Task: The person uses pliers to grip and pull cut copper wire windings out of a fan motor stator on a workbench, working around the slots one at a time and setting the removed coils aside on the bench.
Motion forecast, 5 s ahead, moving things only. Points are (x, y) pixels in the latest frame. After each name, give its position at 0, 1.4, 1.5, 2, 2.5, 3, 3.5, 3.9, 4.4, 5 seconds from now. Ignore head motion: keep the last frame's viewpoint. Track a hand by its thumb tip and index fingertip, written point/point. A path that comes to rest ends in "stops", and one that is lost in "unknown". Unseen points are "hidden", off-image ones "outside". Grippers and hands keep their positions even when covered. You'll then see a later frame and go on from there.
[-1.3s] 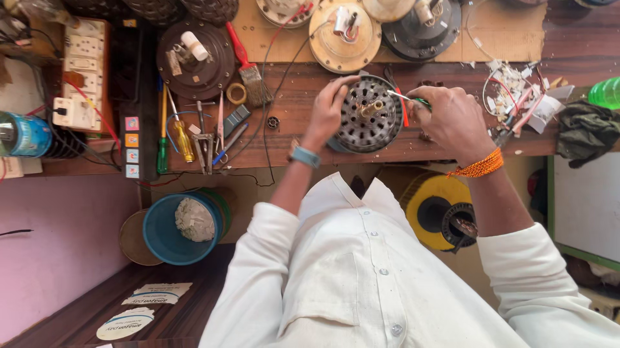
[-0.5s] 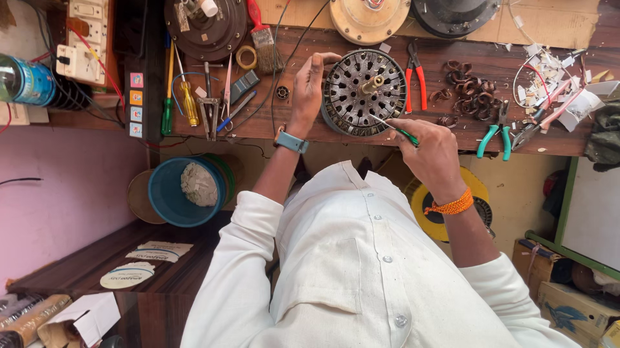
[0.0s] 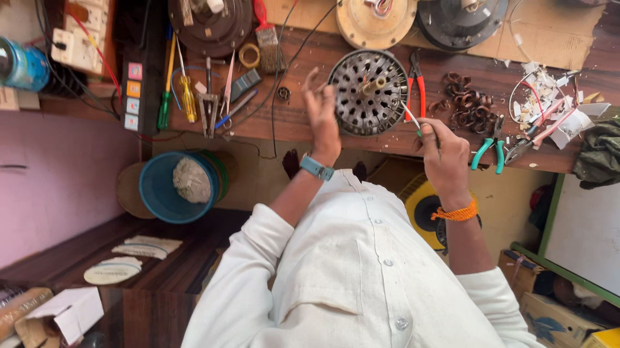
round slotted metal fan stator: (367, 92) (367, 108) (368, 109) (379, 116) (377, 111) (376, 110) (376, 105) (380, 104) (383, 104) (377, 107)
green-handled screwdriver: (418, 126) (403, 119) (408, 120) (419, 129) (419, 142) (419, 112) (413, 108) (416, 100) (424, 106) (419, 120)
left hand: (328, 84)/(319, 67) (340, 83)/(317, 51) (342, 84)/(318, 53) (361, 84)/(333, 44) (364, 77)/(335, 37) (363, 75)/(337, 38) (360, 75)/(332, 38) (359, 77)/(330, 49) (364, 75)/(339, 46) (363, 72)/(346, 37)
right hand: (421, 122)/(416, 117) (403, 129)/(405, 111) (410, 128)/(408, 113) (421, 138)/(415, 124) (416, 142)/(421, 130) (416, 122)/(416, 108) (417, 115)/(416, 114) (416, 111)/(416, 103) (421, 111)/(424, 94) (416, 125)/(423, 107)

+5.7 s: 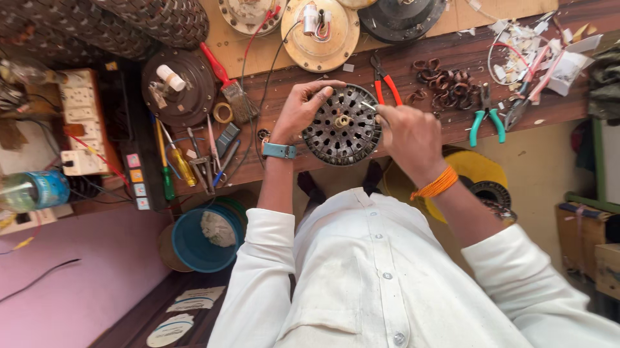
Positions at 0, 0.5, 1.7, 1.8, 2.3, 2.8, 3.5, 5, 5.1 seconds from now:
round slotted metal fan stator: (342, 125) (344, 120) (355, 122) (357, 124) (354, 127) (356, 130) (357, 134) (360, 126) (361, 126)
green-handled screwdriver: (379, 112) (381, 114) (416, 123) (413, 117) (386, 109) (389, 108) (407, 114) (383, 100) (385, 101)
left hand: (333, 91)/(343, 87) (335, 86)/(345, 81) (359, 88)/(369, 83) (360, 88)/(369, 84) (355, 91)/(366, 87) (363, 96)/(372, 93) (368, 98)/(376, 96) (337, 99)/(340, 88) (337, 101)/(339, 89)
right hand: (378, 119)/(377, 113) (379, 118)/(381, 105) (409, 124)/(406, 110) (408, 120)/(403, 104) (388, 114)/(382, 98) (395, 118)/(386, 106) (406, 118)/(394, 109) (386, 108)/(380, 94) (386, 105)/(380, 93)

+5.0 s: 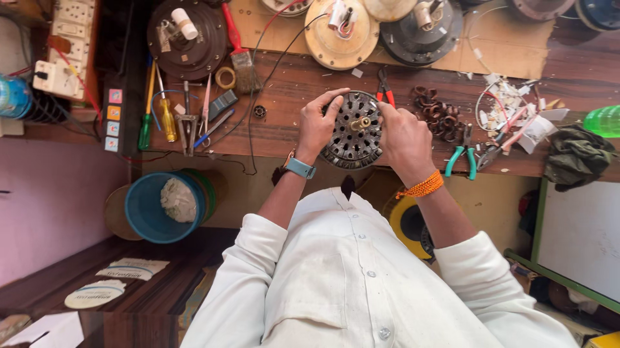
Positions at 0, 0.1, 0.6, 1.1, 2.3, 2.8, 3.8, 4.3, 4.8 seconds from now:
round slotted metal fan stator: (355, 130) (355, 130) (361, 137) (370, 124) (316, 119) (316, 113) (326, 105) (320, 107) (308, 107)
green-handled screwdriver: (382, 110) (383, 112) (380, 116) (413, 109) (355, 119) (364, 117) (374, 127) (377, 133) (360, 135)
left hand: (340, 97)/(345, 89) (340, 99)/(344, 90) (338, 119)/(334, 103) (350, 109)/(342, 88) (296, 93)/(268, 62) (302, 86)/(273, 52) (328, 74)/(300, 24) (326, 79)/(307, 22) (312, 79)/(296, 28)
right hand: (383, 119)/(380, 104) (384, 115)/(381, 103) (377, 119)/(385, 104) (406, 112)/(415, 102) (363, 131)/(354, 103) (367, 120)/(357, 103) (376, 132)/(371, 113) (369, 137)/(369, 122) (355, 136)/(353, 120)

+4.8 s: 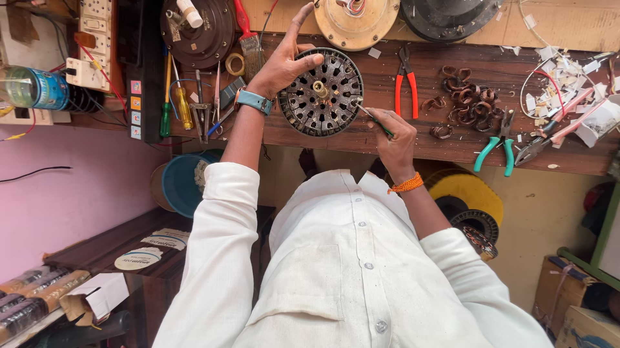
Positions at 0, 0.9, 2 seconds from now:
round slotted metal fan stator: (321, 93) (320, 87) (340, 92)
green-handled screwdriver: (377, 123) (388, 115) (384, 117)
left hand: (323, 63)/(308, 5) (326, 53)/(336, 38) (355, 58)/(367, 56)
right hand: (372, 123)/(369, 107) (381, 119)/(381, 103) (385, 120)/(382, 112)

